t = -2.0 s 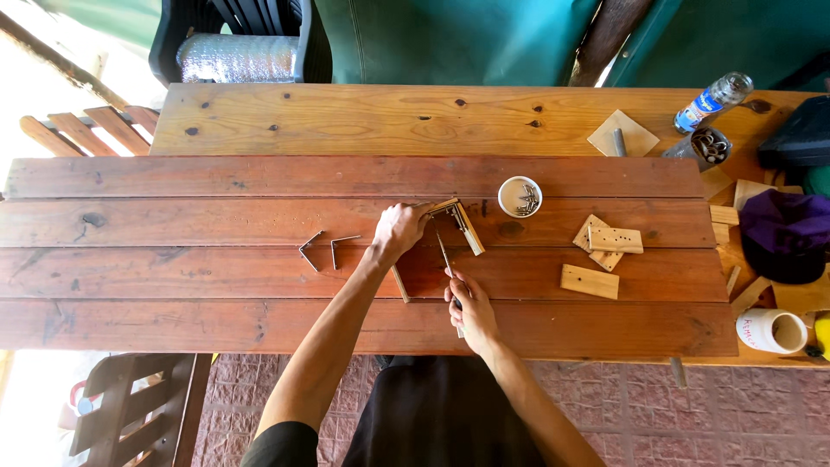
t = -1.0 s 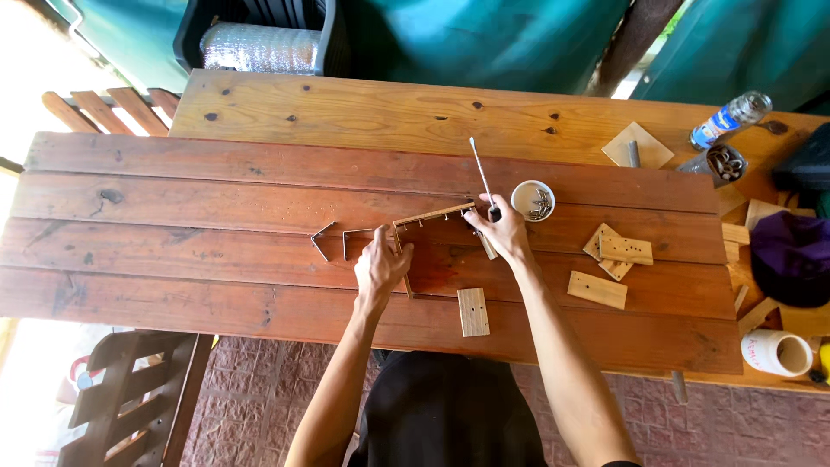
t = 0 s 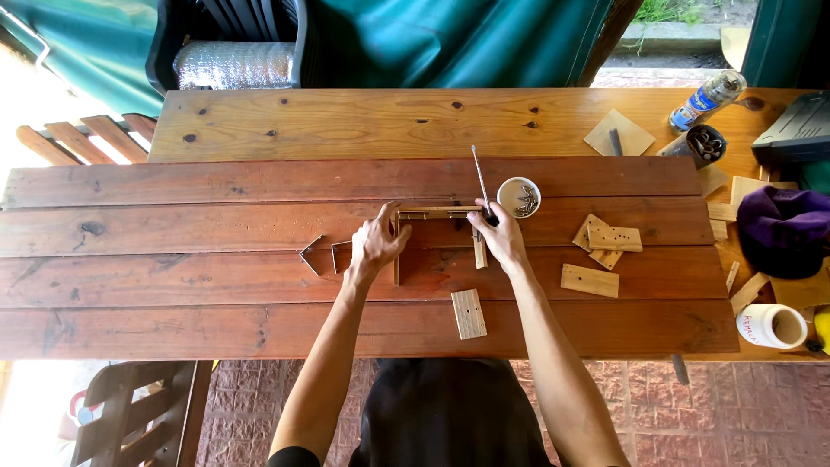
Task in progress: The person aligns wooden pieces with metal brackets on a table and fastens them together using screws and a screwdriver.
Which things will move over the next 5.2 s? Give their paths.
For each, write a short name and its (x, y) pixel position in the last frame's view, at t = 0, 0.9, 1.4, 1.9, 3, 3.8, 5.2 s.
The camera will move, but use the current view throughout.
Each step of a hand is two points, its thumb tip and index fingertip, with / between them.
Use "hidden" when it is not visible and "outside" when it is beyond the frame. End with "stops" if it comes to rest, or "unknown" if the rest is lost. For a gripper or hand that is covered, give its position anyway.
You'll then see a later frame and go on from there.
U-shaped wooden frame with brackets: (437, 211) (436, 208) (436, 208) (438, 202) (438, 202) (437, 178) (437, 175)
black and green screwdriver: (485, 197) (485, 193) (489, 197) (487, 194) (510, 251) (520, 261) (520, 261)
left hand: (405, 227)/(398, 203) (401, 215)/(401, 203) (399, 235)/(391, 209) (399, 227)/(393, 202) (391, 284)/(380, 266) (407, 245)/(393, 218) (370, 275)/(361, 260)
right hand: (467, 210)/(475, 199) (470, 204)/(471, 198) (475, 208)/(482, 196) (472, 203)/(476, 192) (510, 267)/(517, 249) (477, 227)/(483, 202) (478, 258)/(475, 253)

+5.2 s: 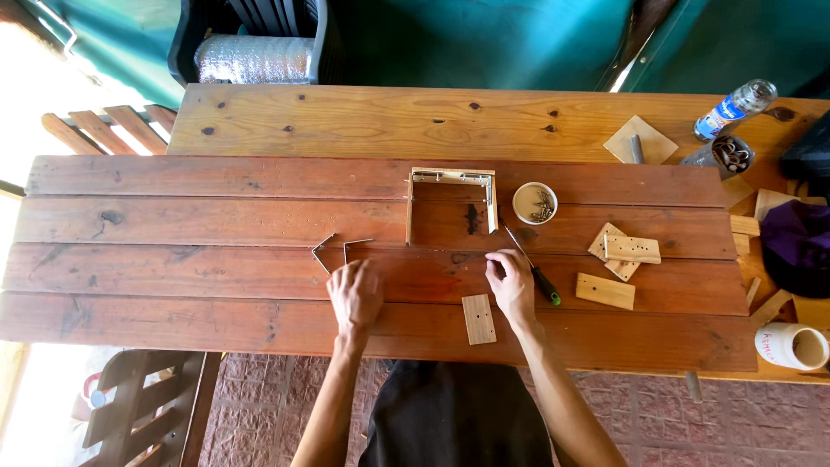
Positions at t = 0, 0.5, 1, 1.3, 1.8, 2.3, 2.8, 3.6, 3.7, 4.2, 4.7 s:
metal L-bracket: (315, 249) (317, 250) (329, 248) (335, 247) (345, 248) (369, 264) (413, 293) stops
wooden plate with many holes: (633, 249) (633, 249) (633, 249) (633, 249) (633, 249) (633, 249) (633, 249) (635, 248) (634, 249) (632, 248) (610, 234)
left hand: (381, 276)/(373, 261) (340, 277)/(328, 238) (341, 276)/(345, 236) (347, 277)/(348, 238) (348, 279)/(352, 255) (379, 295)/(380, 273) (420, 300)/(421, 293) stops
right hand: (491, 263)/(488, 258) (491, 264)/(487, 259) (492, 264)/(487, 260) (491, 264)/(487, 260) (493, 264)/(488, 259) (493, 264)/(488, 260) (493, 262)/(488, 258) (649, 262)/(645, 232) (647, 266)/(642, 238) (642, 263)/(639, 235) (611, 256)/(616, 227)

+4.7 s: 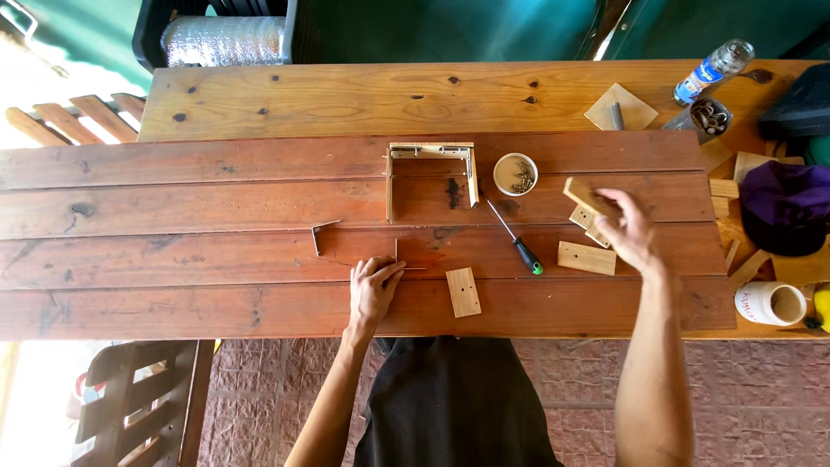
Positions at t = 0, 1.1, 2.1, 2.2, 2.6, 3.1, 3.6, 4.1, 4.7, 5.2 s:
metal L-bracket: (398, 265) (391, 254) (401, 245) (399, 245) (406, 247) stops
wooden plate with many holes: (589, 200) (431, 251) (429, 254) (429, 253) (429, 249) stops
left hand: (401, 272)/(404, 265) (410, 283)/(389, 248) (402, 278)/(404, 237) (412, 275)/(403, 238) (410, 256)/(405, 243) (413, 264)/(406, 240) (406, 252)/(404, 242) stops
right hand: (591, 221)/(595, 192) (444, 248)/(436, 243) (441, 267)/(436, 248) (440, 267)/(437, 247) (435, 268)/(433, 239) (431, 264)/(428, 246) (433, 263)/(430, 241) (436, 245)/(434, 240) stops

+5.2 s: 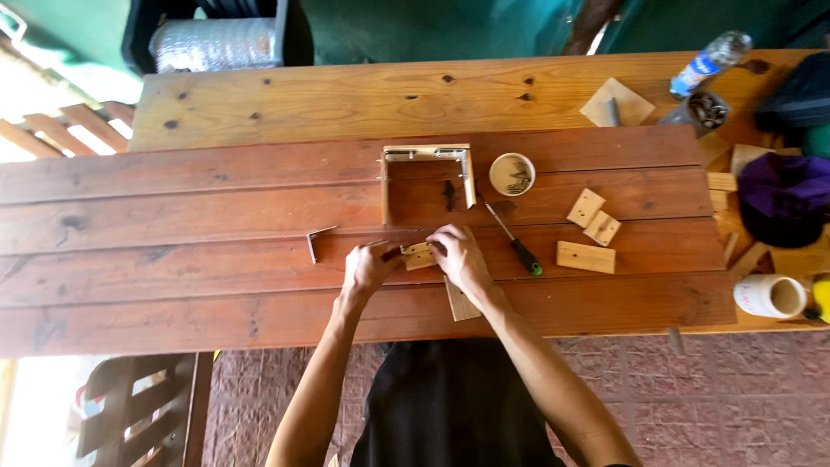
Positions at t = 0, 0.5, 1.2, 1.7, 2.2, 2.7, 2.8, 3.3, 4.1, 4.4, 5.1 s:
small metal screw: hidden hidden (519, 176) (408, 249) stops
right hand: (432, 249)/(430, 242) (519, 186)/(514, 181) (522, 179)/(526, 174) (414, 249)/(414, 244) (415, 251)/(415, 248) (415, 253)/(413, 250) (414, 254)/(413, 250) (415, 254)/(413, 247) (414, 255)/(418, 250) stops

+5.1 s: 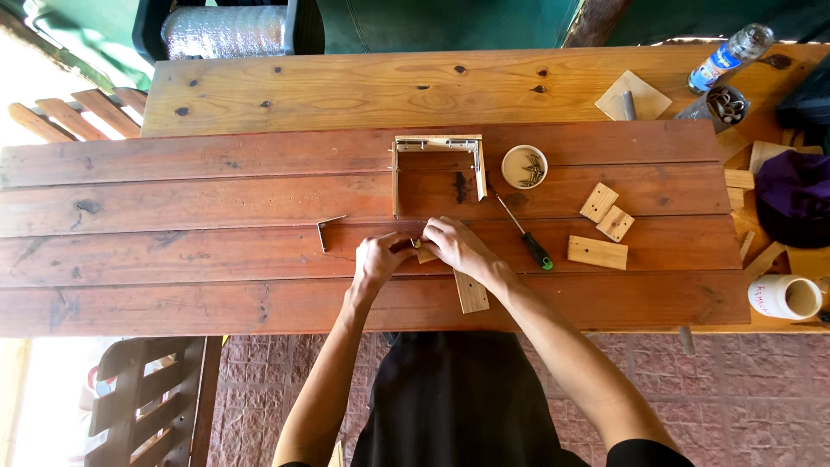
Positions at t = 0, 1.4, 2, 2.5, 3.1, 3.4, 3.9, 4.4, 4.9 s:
black and green screwdriver: (524, 232) (512, 226) (459, 216) (458, 216) (426, 234) (413, 242) (412, 241) (411, 239) hidden
right hand: (428, 247)/(429, 242) (525, 236)/(524, 231) (474, 212)/(471, 210) (473, 212)/(472, 209) (395, 213)/(399, 212) (415, 214)/(410, 218) (415, 217)/(415, 223) (416, 209)/(423, 216) (427, 214)/(433, 224)

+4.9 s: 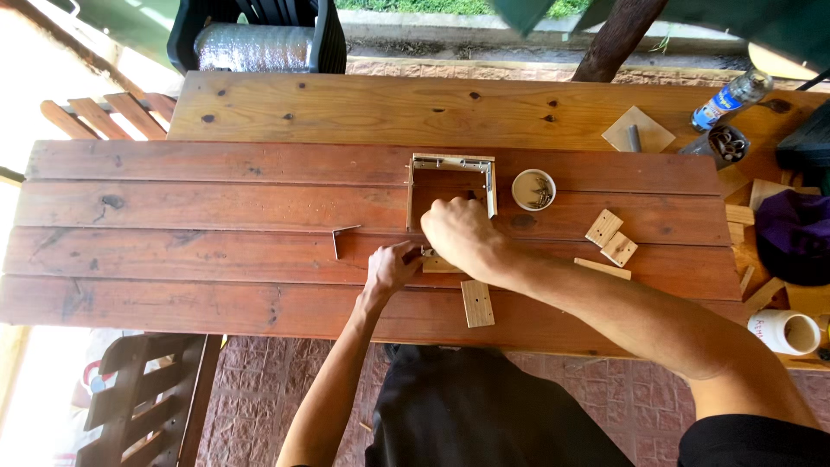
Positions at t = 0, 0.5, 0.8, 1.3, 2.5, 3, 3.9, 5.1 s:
small metal screw: hidden hidden hidden hidden hidden hidden (536, 195) (451, 248)
right hand: (442, 226)/(447, 236) (439, 230)/(438, 238) (440, 235)/(438, 242) (438, 232)/(436, 240) (430, 238)/(430, 236) (517, 248)/(519, 243) (532, 203)/(533, 202) (456, 249)/(452, 244)

